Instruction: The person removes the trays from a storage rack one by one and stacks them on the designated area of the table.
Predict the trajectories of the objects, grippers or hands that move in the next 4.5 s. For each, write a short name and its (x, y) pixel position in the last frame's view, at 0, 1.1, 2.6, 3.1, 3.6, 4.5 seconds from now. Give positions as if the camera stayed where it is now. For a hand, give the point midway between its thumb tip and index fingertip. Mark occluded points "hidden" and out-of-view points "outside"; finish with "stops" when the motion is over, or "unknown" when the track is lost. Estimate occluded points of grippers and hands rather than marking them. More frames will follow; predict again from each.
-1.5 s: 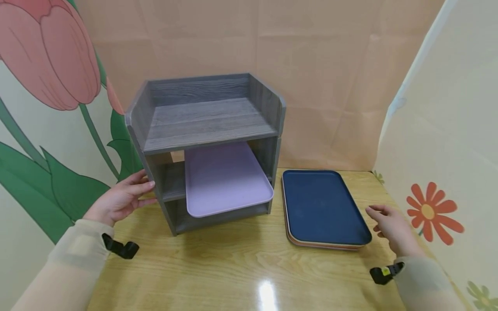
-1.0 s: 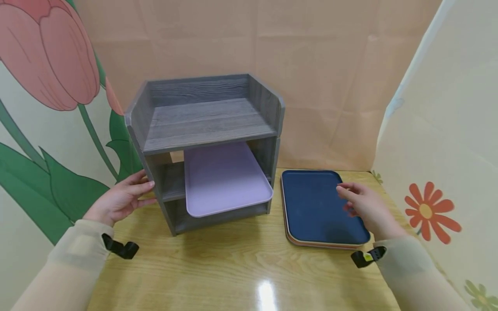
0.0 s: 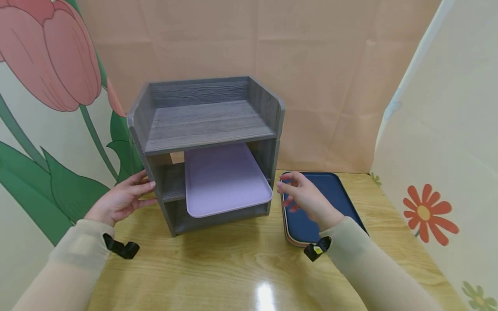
lavender plastic tray: (224, 176) (224, 177) (226, 181) (228, 180) (229, 189) (242, 206)
right hand: (288, 181) (272, 185) (278, 191) (279, 193) (283, 194) (303, 199)

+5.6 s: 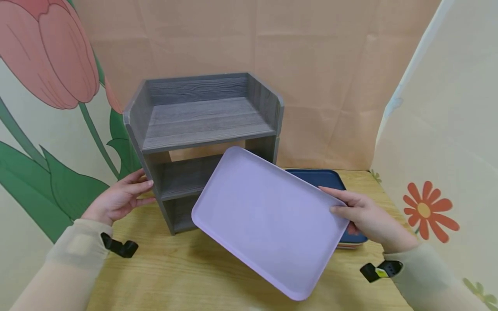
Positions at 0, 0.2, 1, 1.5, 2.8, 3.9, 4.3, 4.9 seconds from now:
lavender plastic tray: (268, 219) (278, 219) (299, 218) (315, 211) (362, 177) (352, 173) (344, 176) (338, 179)
right hand: (332, 198) (344, 199) (374, 201) (395, 201) (444, 197) (415, 197) (406, 197) (397, 198)

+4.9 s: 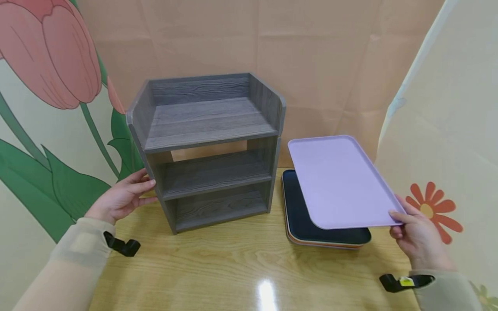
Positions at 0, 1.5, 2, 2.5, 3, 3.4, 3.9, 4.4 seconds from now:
lavender plastic tray: (341, 180) (327, 194) (325, 198) (323, 199) (322, 199) (322, 200) stops
right hand: (401, 199) (380, 216) (376, 218) (374, 219) (373, 221) (377, 224) (377, 227) (377, 228)

